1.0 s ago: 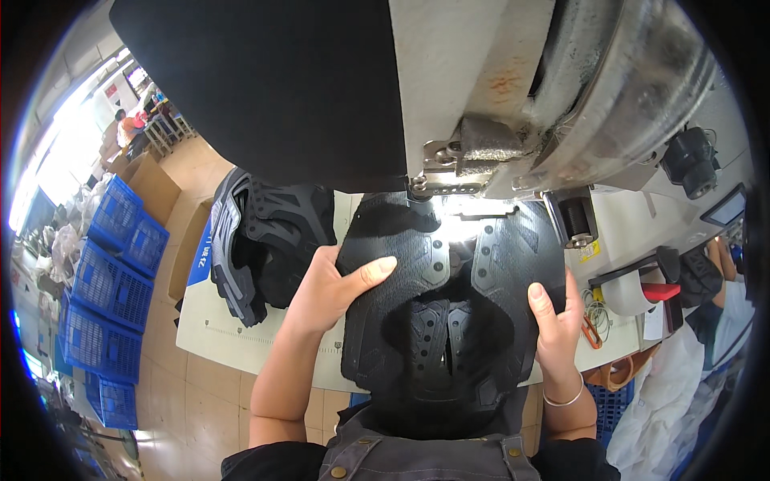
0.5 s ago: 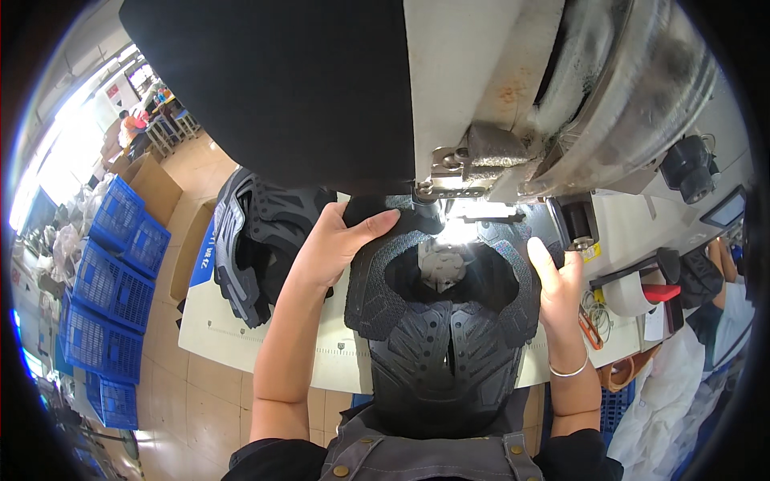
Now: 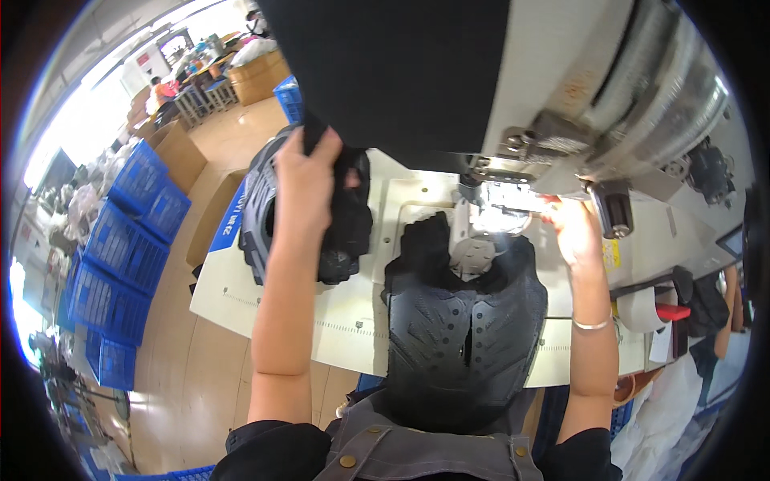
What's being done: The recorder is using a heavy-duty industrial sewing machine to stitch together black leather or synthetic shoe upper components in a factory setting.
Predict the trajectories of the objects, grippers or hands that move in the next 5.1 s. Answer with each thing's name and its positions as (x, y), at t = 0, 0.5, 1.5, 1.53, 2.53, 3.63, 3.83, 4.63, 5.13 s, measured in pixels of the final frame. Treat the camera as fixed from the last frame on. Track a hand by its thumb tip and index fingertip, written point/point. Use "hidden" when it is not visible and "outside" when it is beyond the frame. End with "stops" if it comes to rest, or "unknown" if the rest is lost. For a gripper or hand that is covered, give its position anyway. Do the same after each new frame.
black shoe upper: (331, 192) (318, 210) stops
black shoe upper: (464, 331) (464, 331) (456, 329) (456, 330) (480, 307) (491, 281) (493, 268) (502, 237) (477, 250)
left hand: (339, 134)/(340, 136) (247, 214)/(234, 205) (437, 346)/(420, 286) (436, 346)/(418, 286) (431, 260)/(450, 256) (451, 268)/(454, 284) (447, 249)/(445, 273) (429, 219)/(442, 231) (467, 277)/(472, 272)
right hand: (566, 194)/(555, 196) (526, 300)/(535, 285) (520, 312)/(532, 291) (518, 312)/(529, 293) (559, 277)/(545, 263) (546, 307)/(543, 289) (547, 288)/(543, 274) (498, 290)/(493, 292) (453, 364)/(450, 357)

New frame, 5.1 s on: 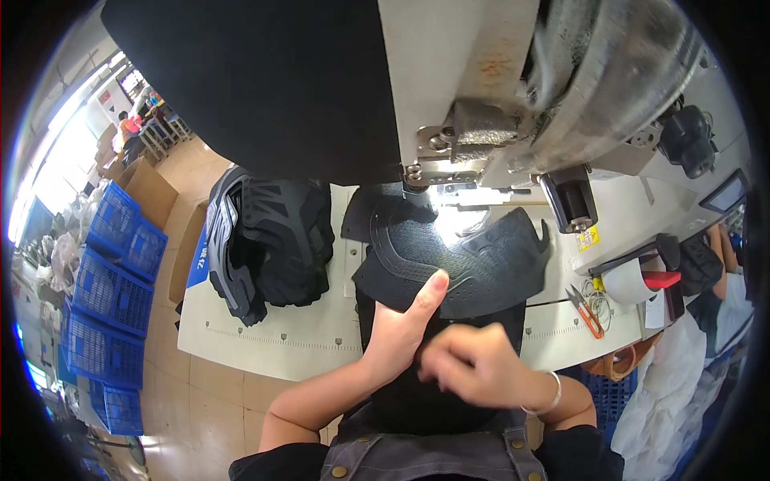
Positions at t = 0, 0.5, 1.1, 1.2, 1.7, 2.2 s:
black shoe upper: (443, 250) (444, 247) (448, 236) (447, 235) (443, 250) (451, 300)
left hand: (439, 279)/(444, 272) (435, 259)/(437, 251) (426, 239)/(426, 227) (426, 236)/(427, 228) (444, 285)/(449, 306) (413, 304)/(422, 299)
right hand: (437, 368)/(433, 360) (531, 236)/(524, 217) (532, 228)/(529, 204) (533, 228)/(529, 201) (527, 260)/(524, 233) (534, 272)/(539, 231)

